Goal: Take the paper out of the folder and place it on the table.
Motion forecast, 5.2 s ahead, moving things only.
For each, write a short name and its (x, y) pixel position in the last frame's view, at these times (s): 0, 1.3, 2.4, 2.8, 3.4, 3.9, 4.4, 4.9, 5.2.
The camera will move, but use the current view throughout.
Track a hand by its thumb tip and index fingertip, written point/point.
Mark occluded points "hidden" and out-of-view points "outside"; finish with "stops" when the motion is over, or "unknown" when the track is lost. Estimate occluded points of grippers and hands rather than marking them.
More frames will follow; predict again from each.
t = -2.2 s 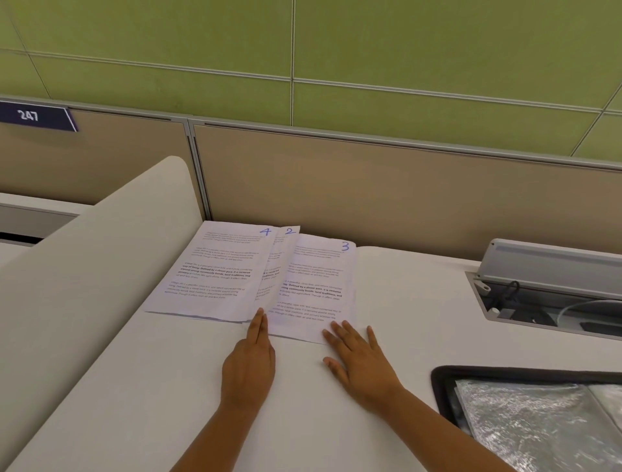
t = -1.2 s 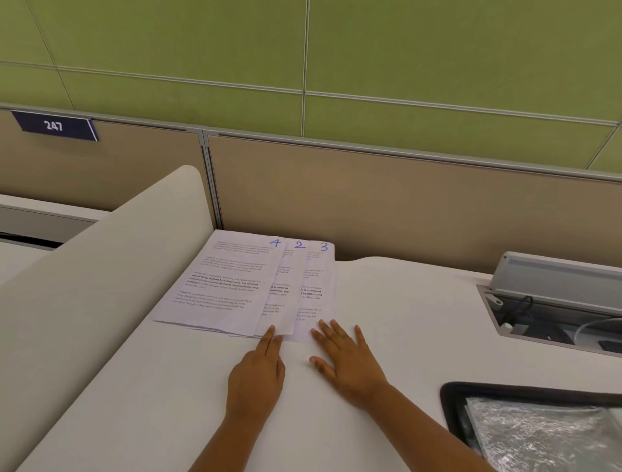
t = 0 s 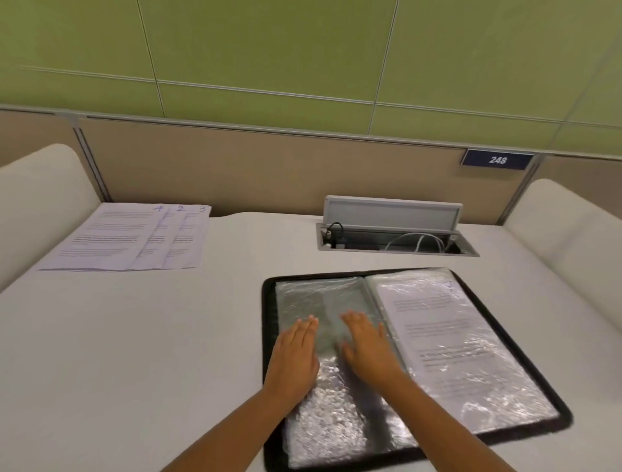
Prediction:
printed sheet numbered 7: (452, 346) (452, 346) (452, 346) (445, 358) (432, 316) (392, 202) (308, 222) (261, 265) (262, 265)
clear plastic sleeve: (452, 346) (327, 359) (338, 335) stops
left hand: (313, 358)/(315, 324) (297, 314)/(274, 305) (352, 327)/(334, 320) (359, 326)/(339, 305) (355, 326)/(337, 310) (350, 324)/(327, 292) (261, 286)/(251, 274) (207, 305)/(214, 311) (178, 289)/(177, 281)
right hand: (343, 335)/(343, 307) (372, 361)/(355, 349) (401, 287)/(393, 271) (392, 278)/(386, 278) (404, 247)/(403, 249) (410, 160)/(414, 162) (335, 154)/(342, 155) (213, 338)/(231, 326) (222, 323)/(234, 326)

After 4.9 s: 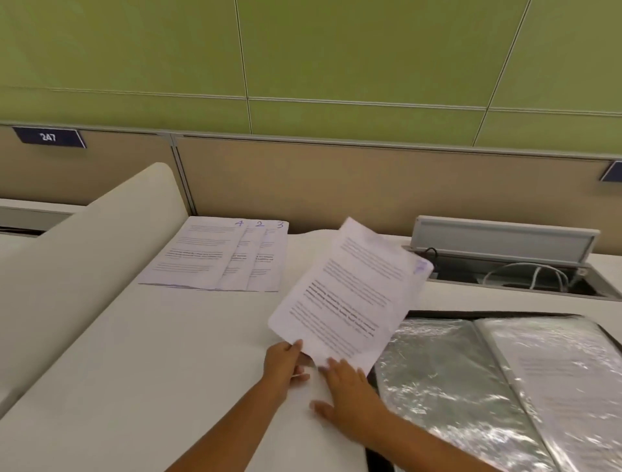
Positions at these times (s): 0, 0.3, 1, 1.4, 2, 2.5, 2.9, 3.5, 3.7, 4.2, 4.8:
printed sheet numbered 7: (350, 297) (344, 293) (325, 281) (302, 268) (287, 257) stops
clear plastic sleeve: (573, 394) (573, 394) (573, 394) (573, 394) (573, 394) (573, 394) (573, 394) (573, 394) (573, 394) (584, 429) (533, 387)
left hand: (295, 339)/(302, 346) (263, 315)/(260, 305) (255, 314)/(253, 294) (252, 321)/(251, 303) (253, 319)/(251, 297) (251, 317)/(248, 292) (266, 334)/(271, 318) (378, 378)/(371, 343) (424, 409)/(411, 392) (394, 389)/(366, 355) (399, 387)/(369, 355)
right hand: (307, 385)/(320, 365) (310, 361)/(319, 362) (310, 337)/(318, 335) (292, 321)/(300, 318) (266, 304)/(273, 292) (273, 295)/(281, 293) (275, 343)/(272, 336) (386, 383)/(374, 338) (469, 425)/(463, 393) outside (558, 462)/(515, 400)

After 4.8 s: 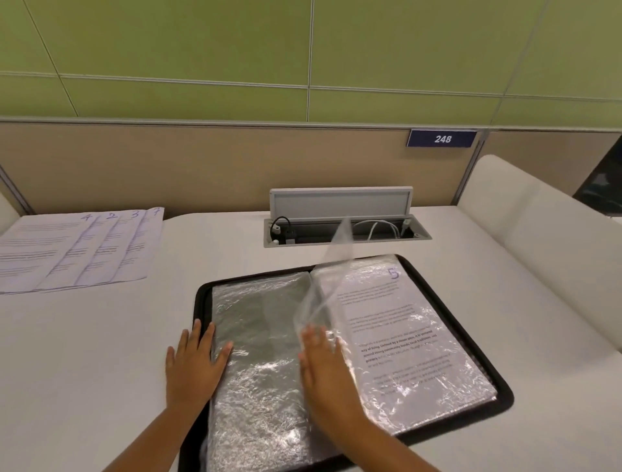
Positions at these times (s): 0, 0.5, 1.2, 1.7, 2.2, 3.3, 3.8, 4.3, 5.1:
printed sheet numbered 5: (403, 341) (403, 341) (403, 341) (387, 340) (386, 335) (207, 210) (167, 223) (179, 261) (170, 248)
clear plastic sleeve: (328, 311) (277, 361) (304, 332) stops
left hand: (228, 340)/(209, 320) (213, 342)/(210, 338) (217, 336)/(208, 337) (218, 335)/(207, 332) (216, 335)/(208, 333) (199, 346)/(204, 328) (143, 357)/(161, 343) (120, 312)/(133, 298) (122, 301)/(131, 293)
right hand: (302, 357)/(298, 322) (272, 335)/(264, 317) (343, 286)/(339, 267) (331, 276)/(329, 270) (348, 278)/(350, 277) (230, 157)/(236, 157) (187, 175)/(189, 168) (192, 296)/(206, 274) unknown

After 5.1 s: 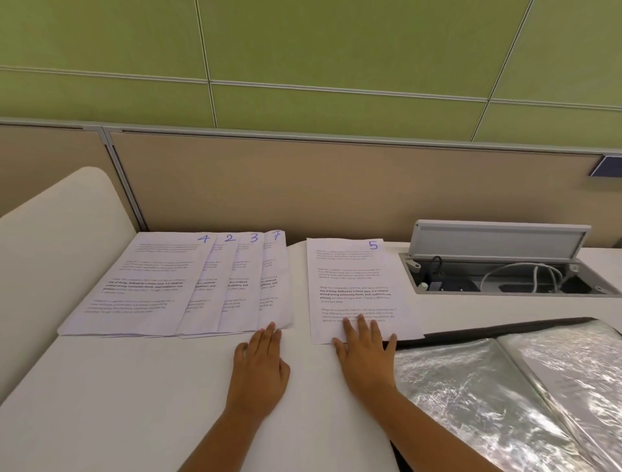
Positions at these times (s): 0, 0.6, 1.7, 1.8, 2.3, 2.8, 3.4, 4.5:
printed sheet numbered 5: (331, 295) (325, 282) (303, 281) stops
clear plastic sleeve: (578, 384) (578, 384) (578, 384) (578, 384) (578, 384) (578, 384) (578, 384) outside
left hand: (278, 360)/(276, 344) (276, 358)/(274, 335) (277, 358)/(275, 342) (277, 358)/(275, 343) (273, 357)/(274, 341) (276, 360)/(274, 355) (345, 467)/(329, 439) (445, 462)/(394, 423)

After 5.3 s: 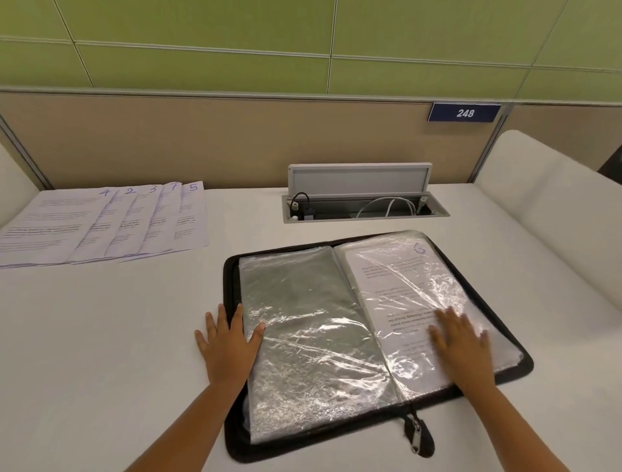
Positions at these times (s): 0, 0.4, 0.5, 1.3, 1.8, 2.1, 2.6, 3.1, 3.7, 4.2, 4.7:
clear plastic sleeve: (420, 311) (419, 312) (418, 309) (309, 328) (304, 340) (338, 326) (301, 337) (307, 331) stops
left hand: (260, 323)/(237, 303) (259, 322)/(236, 303) (259, 323)/(236, 304) (256, 320)/(237, 304) (246, 317)/(233, 302) (247, 317)/(233, 304) (258, 316)/(228, 302) stops
right hand: (432, 326)/(443, 307) (444, 331)/(462, 315) (443, 335)/(446, 312) (360, 311)/(358, 291) (333, 349)/(333, 317) (402, 318)/(399, 296) (321, 350)/(316, 325) (392, 299)/(390, 278) (367, 261)/(367, 237) (366, 255)/(357, 246) (368, 252)/(368, 250)

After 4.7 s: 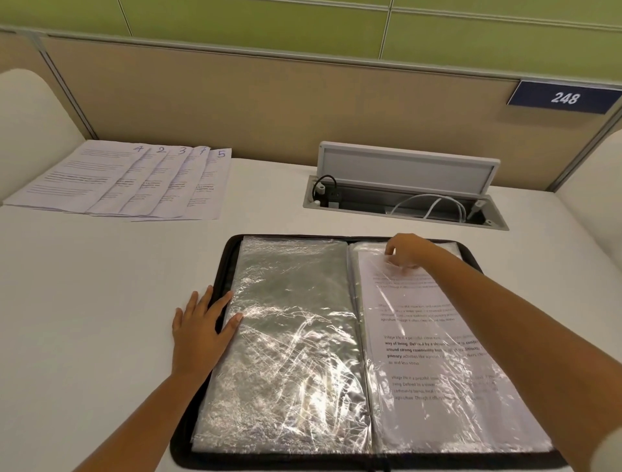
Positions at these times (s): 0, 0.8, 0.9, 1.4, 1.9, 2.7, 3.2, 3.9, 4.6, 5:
printed sheet numbered 6: (437, 341) (286, 141) (251, 146) (32, 216) (87, 266) outside outside outside (2, 244) (2, 244)
left hand: (240, 311)/(228, 294) (241, 312)/(227, 290) (242, 309)/(221, 285) (164, 340)/(178, 304) (57, 341)/(63, 325) outside outside outside (146, 327)/(151, 295) (260, 348)/(268, 326)
right hand: (388, 258)/(390, 255) (354, 89)/(354, 90) (315, 105)/(316, 107) (92, 120)/(88, 122) (126, 287)/(122, 270) outside outside outside/(2, 310) (151, 350)/(165, 326) (292, 352)/(316, 330)

